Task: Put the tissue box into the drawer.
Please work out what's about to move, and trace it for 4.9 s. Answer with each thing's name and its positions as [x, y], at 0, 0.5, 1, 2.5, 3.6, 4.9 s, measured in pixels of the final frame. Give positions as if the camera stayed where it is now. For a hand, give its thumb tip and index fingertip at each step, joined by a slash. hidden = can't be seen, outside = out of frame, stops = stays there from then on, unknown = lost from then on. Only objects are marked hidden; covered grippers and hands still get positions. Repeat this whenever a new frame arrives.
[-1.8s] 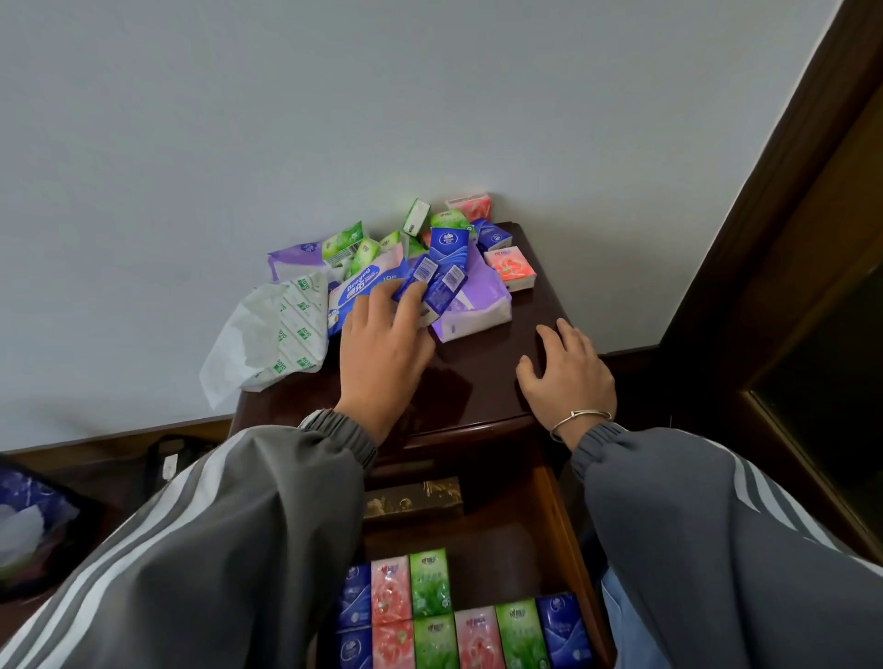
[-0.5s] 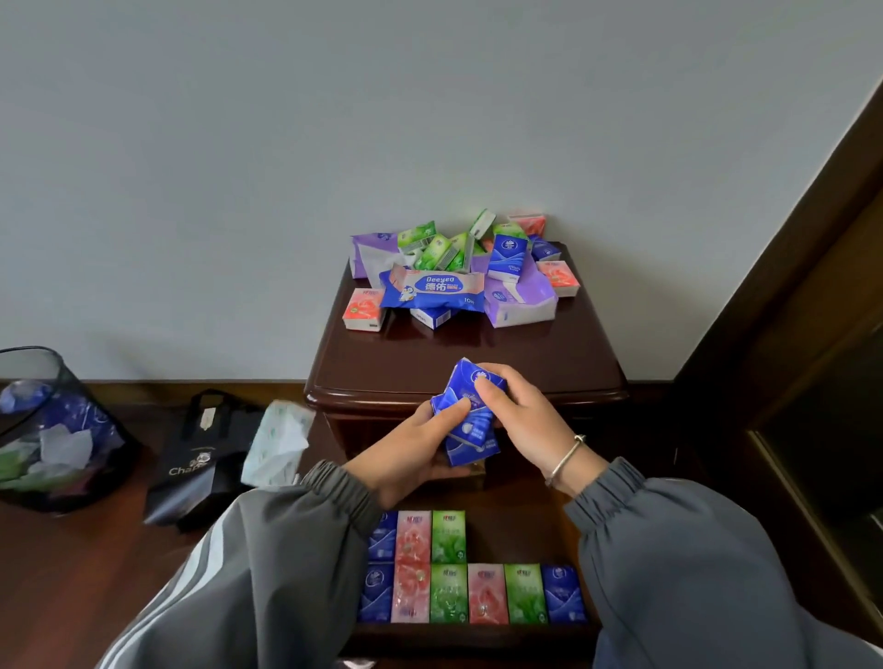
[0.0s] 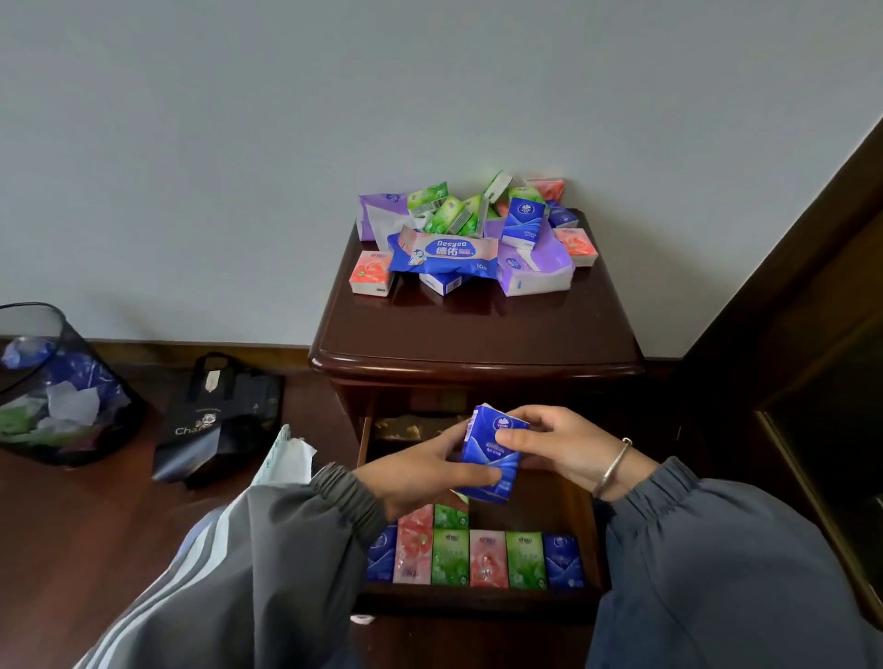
bunch of blue pocket tissue packs: [493, 452] [545, 489] [537, 505] [551, 516] [550, 506] [550, 506]
left hand: [501, 476]/[495, 423] [366, 498]/[332, 471] [378, 510]/[361, 500] [381, 514]/[360, 504] [317, 431]/[306, 430] [396, 293]/[377, 283]
right hand: [497, 438]/[489, 428] [540, 483]/[552, 473] [530, 493]/[533, 483] [538, 512]/[524, 492] [470, 357]/[466, 351] [452, 271]/[480, 244]

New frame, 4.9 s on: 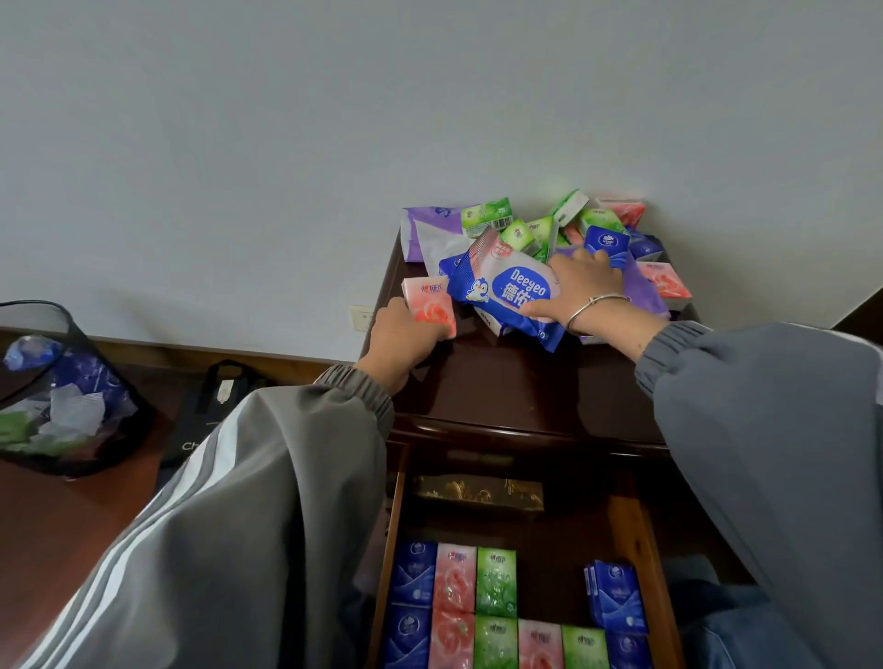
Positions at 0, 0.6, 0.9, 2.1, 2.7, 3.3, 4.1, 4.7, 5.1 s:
pink pocket tissue pack: [429, 305] [396, 273] [470, 289] [521, 342] [405, 342] [401, 339] [385, 354] [445, 569] [450, 571]
pink pocket tissue pack: [665, 283] [665, 283] [655, 273] [533, 296] [401, 333] [398, 332] [382, 346] [438, 554] [446, 560]
blue and pink wet wipes pack: [508, 288] [482, 365] [492, 371] stops
blue pocket tissue pack: [493, 320] [493, 320] [493, 320] hidden [502, 306] [626, 228] [653, 256] [572, 561] [548, 567]
blue pocket tissue pack: [607, 246] [607, 246] [607, 246] [607, 246] [607, 246] [607, 246] [611, 258] [559, 565] [546, 571]
left hand: [451, 331]/[426, 314] [429, 286]/[400, 284] [488, 297]/[470, 296] [503, 290]/[552, 307] [415, 317]/[417, 317] [411, 315]/[406, 310] [402, 337]/[386, 335] [468, 559]/[453, 549] [470, 555]/[457, 543]
right hand: [518, 307]/[552, 275] [490, 355]/[503, 338] [676, 284]/[666, 285] [543, 307]/[564, 310] [529, 319]/[497, 281] [588, 238]/[640, 229] [614, 268]/[632, 257] [552, 576]/[586, 554] [528, 575]/[566, 533]

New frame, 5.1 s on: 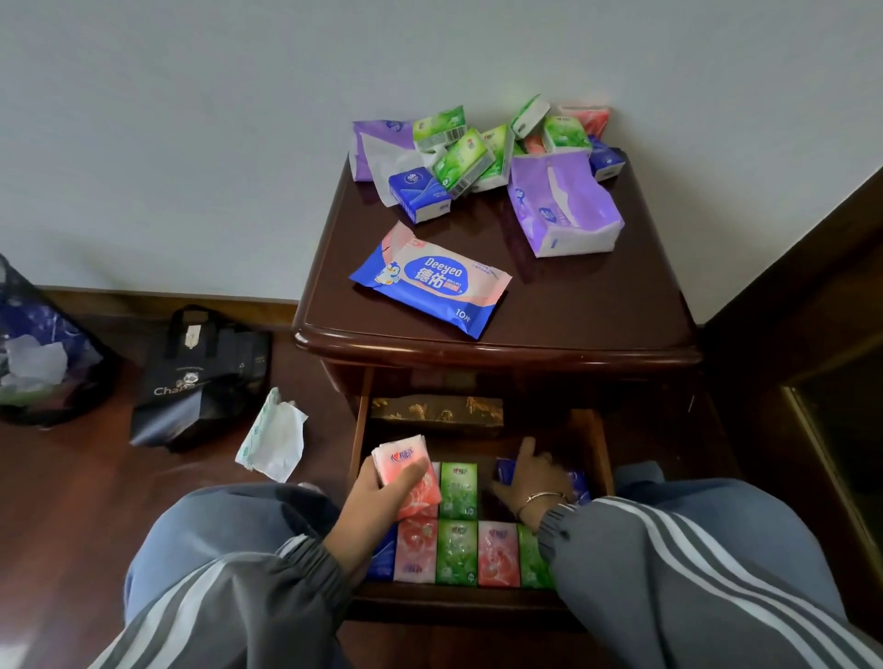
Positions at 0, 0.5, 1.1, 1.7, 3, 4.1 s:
pink pocket tissue pack: [407, 479] [408, 473] [413, 479] [414, 484] [441, 502] [496, 474]
pink pocket tissue pack: [408, 473] [411, 468] [416, 474] [417, 480] [447, 497] [497, 469]
blue pocket tissue pack: [508, 476] [516, 490] [511, 486] [527, 494] stops
blue pocket tissue pack: [505, 479] [514, 496] [509, 494] [526, 499] stops
left hand: [425, 463]/[414, 455] [427, 461]/[412, 452] [432, 466]/[415, 457] [435, 471]/[418, 461] [465, 512]/[444, 472] [383, 499]/[363, 480]
right hand: [489, 484]/[525, 446] [493, 475]/[499, 458] [482, 484]/[504, 449] [500, 475]/[511, 456] [440, 474]/[432, 457] [493, 454]/[494, 439]

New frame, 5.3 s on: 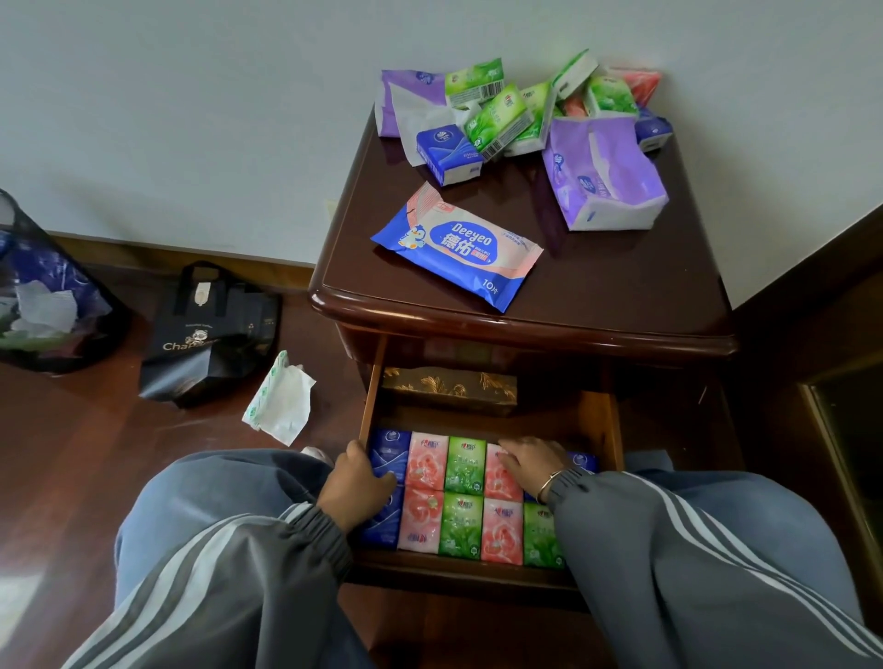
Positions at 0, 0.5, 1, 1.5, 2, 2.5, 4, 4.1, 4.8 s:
blue and pink wet wipes pack: [458, 247] [458, 247] [458, 247] [458, 247] [458, 247] [458, 247] [436, 242] [435, 242] [488, 258]
left hand: [391, 471]/[368, 450] [391, 472]/[368, 449] [382, 472]/[367, 449] [382, 462]/[371, 425] [383, 455]/[369, 416] [383, 461]/[370, 422] [469, 264]/[472, 215] [466, 275]/[464, 210] [514, 289]/[465, 227]
right hand: [501, 450]/[498, 440] [498, 466]/[498, 430] [515, 458]/[528, 431] [472, 427]/[475, 383] [487, 426]/[471, 389] [515, 447]/[469, 406] [650, 295]/[675, 260] stops

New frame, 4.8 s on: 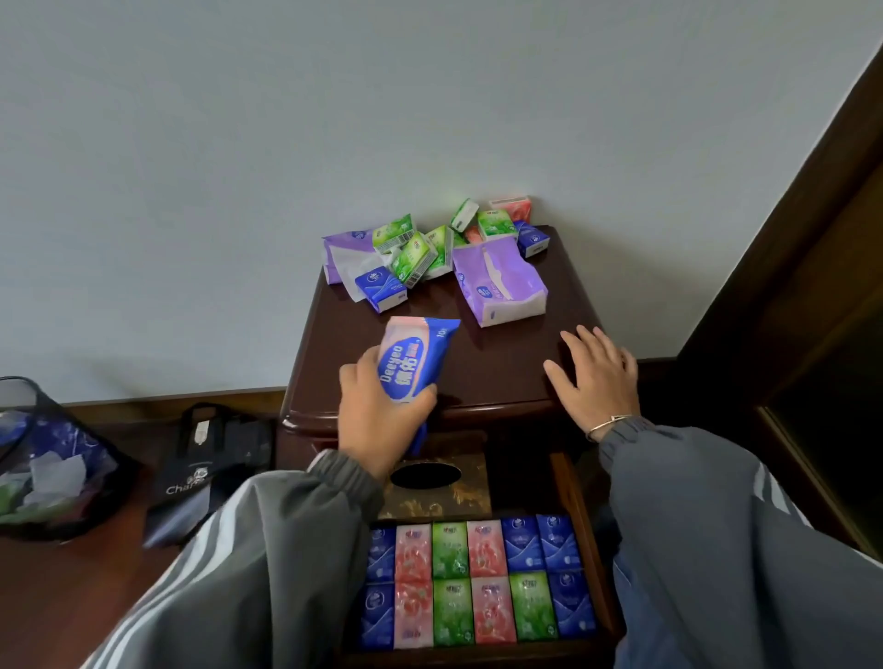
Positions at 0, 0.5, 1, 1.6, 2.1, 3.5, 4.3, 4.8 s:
blue and pink wet wipes pack: [413, 366] [526, 528] [519, 483] [504, 481] stops
purple soft tissue pack: [499, 280] [499, 280] [499, 280] [499, 280] [499, 280] [499, 280] [494, 360] [501, 565]
left hand: [431, 387]/[388, 348] [536, 596]/[523, 518] [373, 572]/[352, 562] [381, 572]/[352, 558] [382, 575]/[349, 556] [429, 341]/[421, 300] [462, 380]/[467, 378] [506, 627]/[502, 626]
right hand: [552, 363]/[566, 336] [528, 546]/[523, 534] [528, 505]/[535, 495] [515, 517]/[523, 504] [515, 535]/[527, 500] [538, 358]/[560, 329] [557, 353]/[522, 385] [531, 583]/[538, 591]

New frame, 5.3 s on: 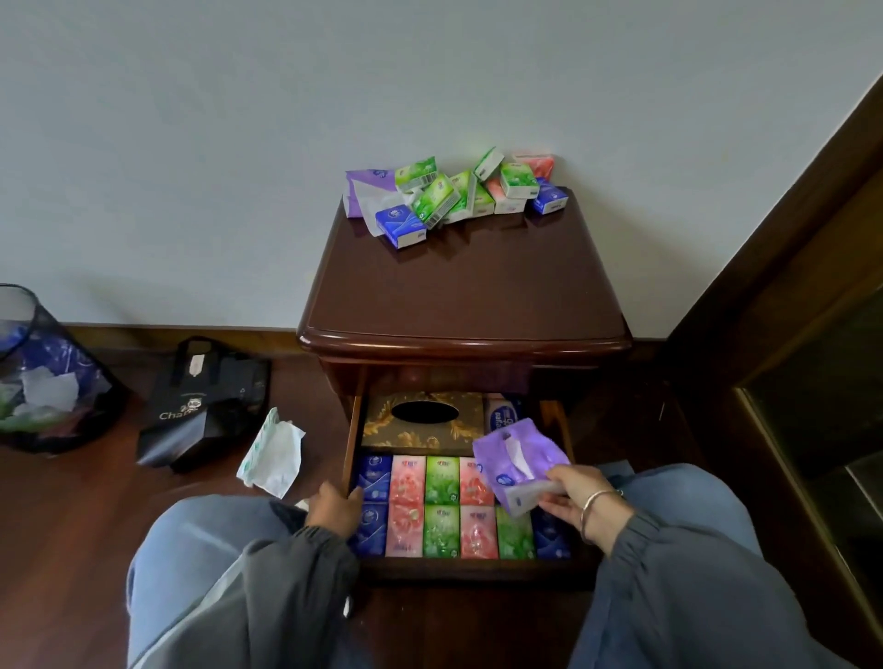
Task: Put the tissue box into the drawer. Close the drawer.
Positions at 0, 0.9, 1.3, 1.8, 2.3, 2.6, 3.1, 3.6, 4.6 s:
purple soft tissue pack: [521, 463] [518, 421] [518, 421] [518, 421] hidden hidden hidden hidden hidden
dark wooden drawer: [459, 483] [459, 483] [459, 483] [461, 481] [458, 426] [462, 426] [457, 443] stops
dark wooden drawer with light interior: hidden hidden hidden [461, 373] [461, 373] [461, 373] [461, 373] [465, 384] [467, 406]
left hand: [359, 487]/[335, 493] [356, 498]/[350, 487] [374, 502]/[351, 485] [380, 597]/[417, 510] [401, 446]/[445, 426] [404, 431]/[450, 409] [403, 419]/[445, 400] [353, 388]/[328, 356] [380, 430]/[378, 380]
right hand: [546, 474]/[548, 474] [521, 446]/[534, 431] [504, 477]/[507, 453] [511, 581]/[463, 498] [511, 478]/[486, 403] [515, 420]/[478, 384] [514, 410]/[476, 387] [565, 392]/[601, 374] [548, 445]/[546, 403]

